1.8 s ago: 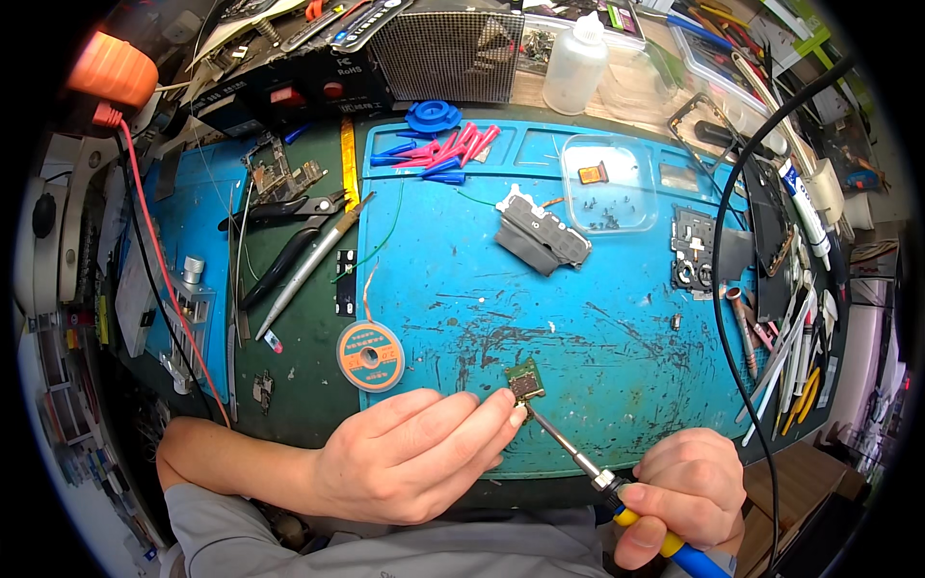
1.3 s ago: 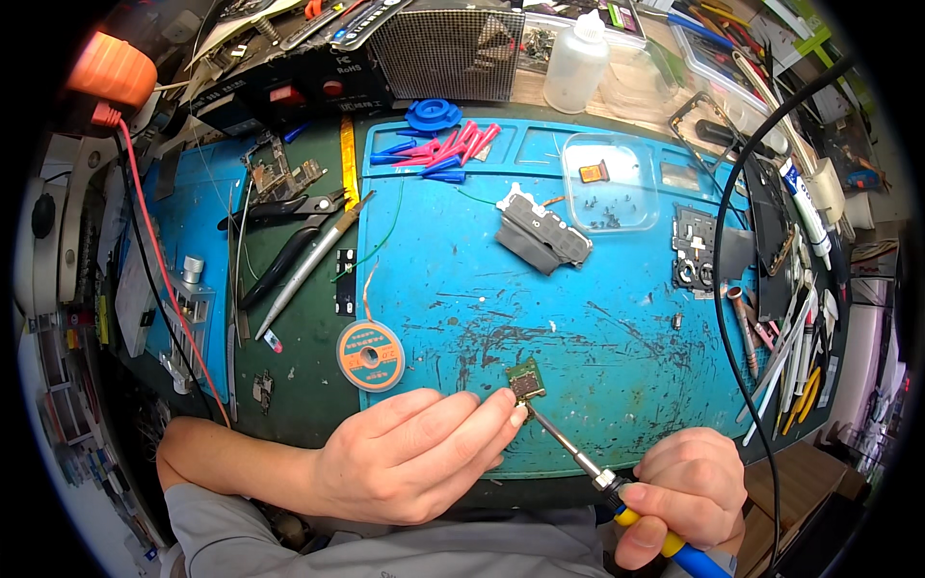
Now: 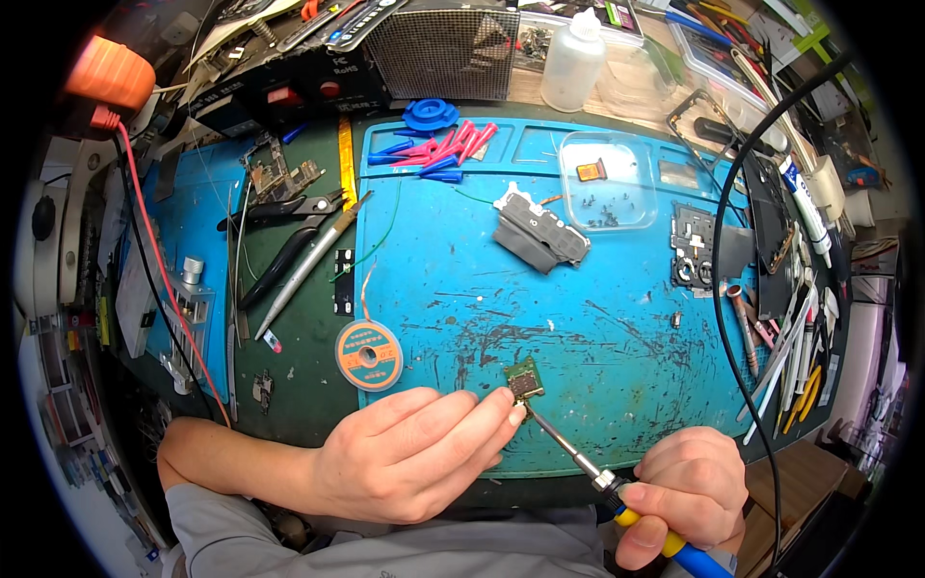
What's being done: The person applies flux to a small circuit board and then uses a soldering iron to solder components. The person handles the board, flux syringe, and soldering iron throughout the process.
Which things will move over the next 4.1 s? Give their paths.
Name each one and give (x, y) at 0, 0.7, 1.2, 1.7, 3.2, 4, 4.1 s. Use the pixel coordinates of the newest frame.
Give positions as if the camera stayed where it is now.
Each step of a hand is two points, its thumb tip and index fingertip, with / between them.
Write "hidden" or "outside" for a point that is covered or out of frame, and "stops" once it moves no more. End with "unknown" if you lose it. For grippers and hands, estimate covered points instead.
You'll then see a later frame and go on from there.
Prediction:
blue and yellow soldering iron: (630, 509) (639, 508) (643, 505) (670, 518) hidden hidden hidden
right hand: (646, 511)/(638, 489) (645, 511)/(637, 490) (645, 512)/(639, 490) (660, 531)/(663, 492) unknown

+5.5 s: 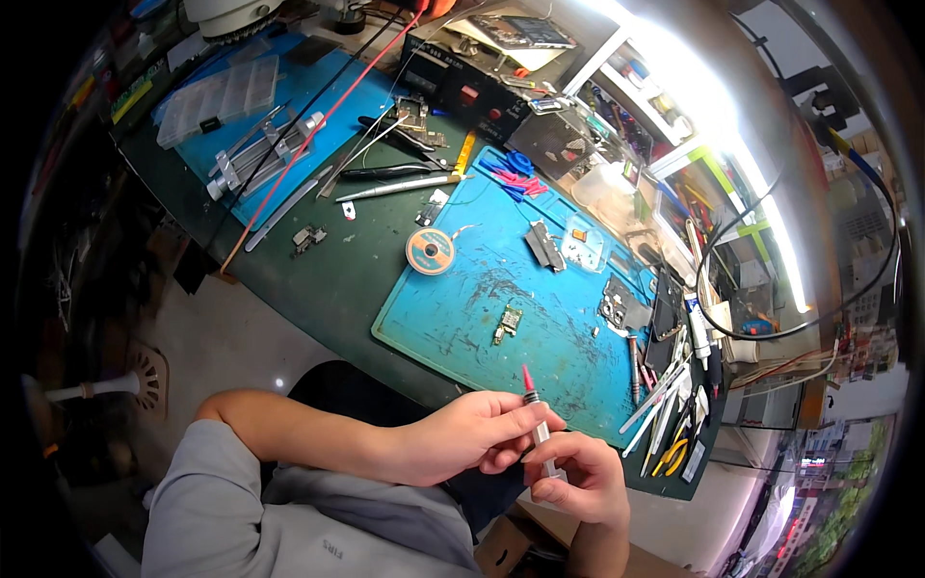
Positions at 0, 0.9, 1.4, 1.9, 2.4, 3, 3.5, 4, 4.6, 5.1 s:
flux syringe with pink tip: (539, 425) (561, 379) (558, 379) (558, 378) (557, 377) (555, 378) (555, 379) stops
left hand: (541, 404)/(557, 429) (557, 368)/(600, 386) (553, 370)/(597, 381) (554, 373)/(595, 380) (553, 372)/(596, 382) (550, 373)/(594, 384) stops
right hand: (533, 490)/(527, 456) (632, 404)/(590, 418) (627, 396)/(601, 421) (629, 397)/(592, 422) (625, 396)/(589, 419) (622, 392)/(583, 420) (626, 395)/(582, 422) (624, 396)/(582, 422) (622, 400)/(583, 427) (628, 412)/(584, 431)

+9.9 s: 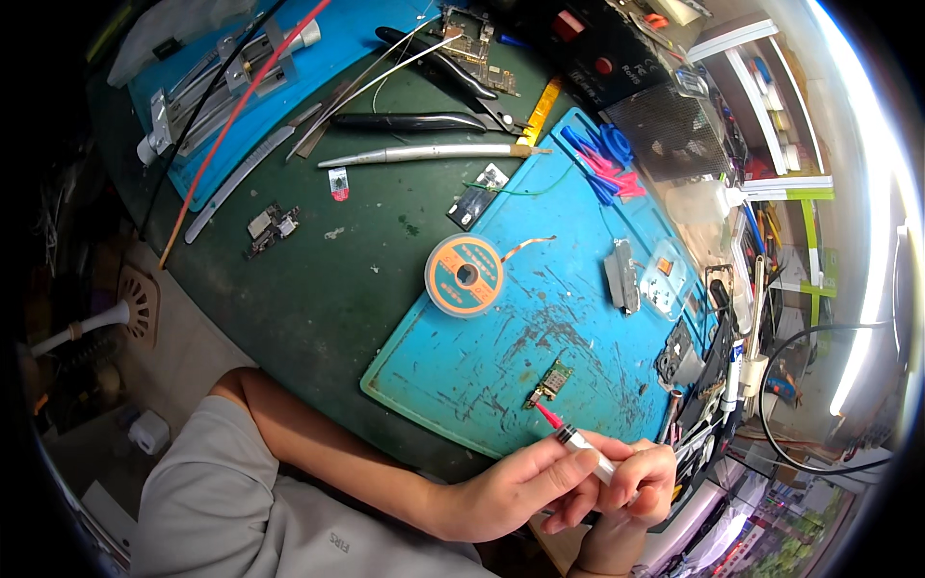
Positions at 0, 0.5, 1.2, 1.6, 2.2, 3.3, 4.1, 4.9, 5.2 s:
flux syringe with pink tip: (582, 448) (684, 445) hidden hidden hidden hidden hidden hidden hidden
clear plastic compartment box: (171, 32) (171, 32) (231, 3) (138, 314) (313, 389) (220, 235) hidden hidden hidden
white wipe: hidden hidden hidden (95, 178) (242, 329) (127, 257) (337, 476) (685, 410) (685, 410)
red multimeter lead: (231, 123) (231, 123) (231, 123) (231, 123) (231, 123) (231, 123) (231, 123) (402, 96) (419, 160)
black multimeter lead: (198, 114) (198, 114) (198, 114) (198, 114) (198, 114) (198, 114) (198, 114) (312, 127) (359, 155)
left hand: (586, 455)/(625, 454) (437, 511)/(482, 510) (197, 66)/outside (123, 354)/(111, 276) (232, 323)/(235, 286) (105, 240)/(111, 229) (192, 276)/(197, 234) (239, 240)/(245, 228) (280, 303)/(294, 287)
right hand: (660, 506)/(603, 499) (681, 462)/(710, 445) (636, 471)/(642, 459) (549, 515)/(575, 489) (345, 416)/(338, 395) (212, 277)/(229, 263) (335, 509)/(326, 500) (579, 300)/(600, 265) (629, 391)/(646, 374)

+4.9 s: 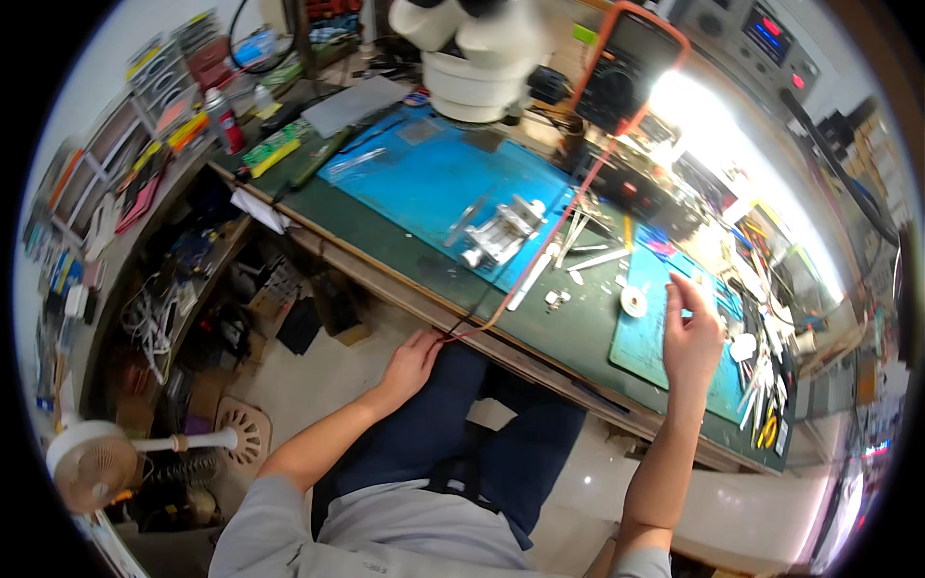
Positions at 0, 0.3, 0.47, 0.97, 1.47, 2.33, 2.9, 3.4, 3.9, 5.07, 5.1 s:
small green circuit board: (677, 345) (677, 345) (651, 323) (536, 242) (469, 176) stops
metal circuit board vise: (503, 233) (503, 233) (503, 233) (503, 233) (505, 241) (508, 258) (348, 181) (640, 260) (839, 270) (850, 247) (849, 247)
small clear plastic bag: (357, 163) (357, 163) (357, 163) (357, 163) (426, 124) (429, 132) (326, 151) (363, 151) (368, 170) stops
red multimeter lead: (552, 238) (568, 273) (569, 273) (586, 226) stops
black multimeter lead: (513, 260) (540, 275) (553, 280) hidden hidden hidden hidden hidden (564, 225) stops
left hand: (439, 346)/(440, 338) (480, 387)/(489, 373) (488, 413)/(504, 396) (383, 196)/(393, 172) (438, 158)/(444, 139) (439, 172)/(454, 145) (303, 128)/(315, 115) (333, 194)/(344, 170) (335, 197)/(346, 180) (331, 192)/(334, 185) (331, 192)/(334, 184)
right hand: (674, 293)/(675, 281) (709, 342)/(714, 335) (677, 333)/(691, 337) (549, 239)/(553, 233) (470, 258)/(509, 201) (483, 261)/(527, 203) (332, 206)/(357, 136) (611, 313)/(679, 223) (821, 261)/(845, 262) (848, 228)/(862, 254) (846, 225)/(861, 251)

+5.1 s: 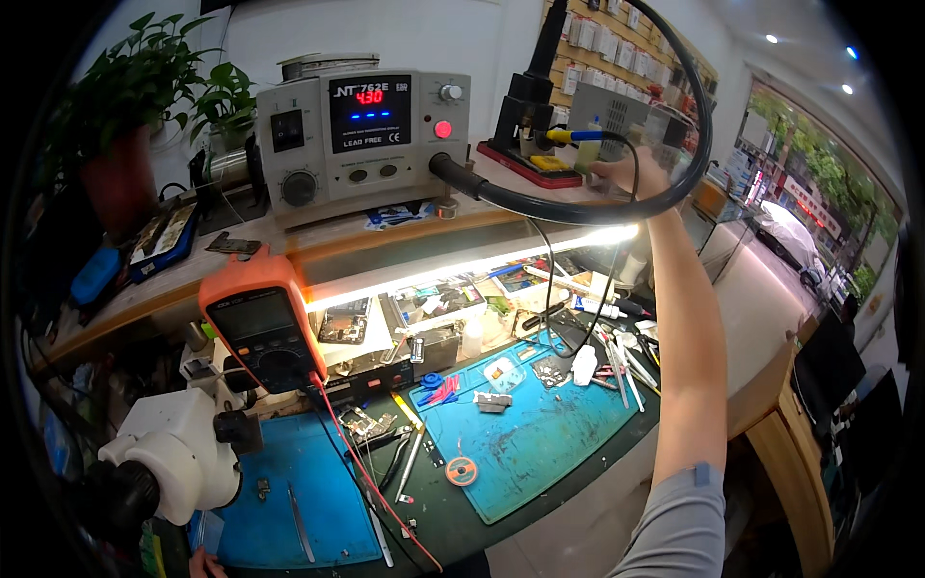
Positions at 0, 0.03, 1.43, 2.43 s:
left hand: (207, 560)/(202, 552) (207, 561)/(201, 551) (200, 561)/(198, 550) (190, 523)/(181, 504)
right hand: (593, 164)/(622, 164) (589, 163)/(620, 163) (594, 186)/(599, 177) (671, 314)/(670, 296)

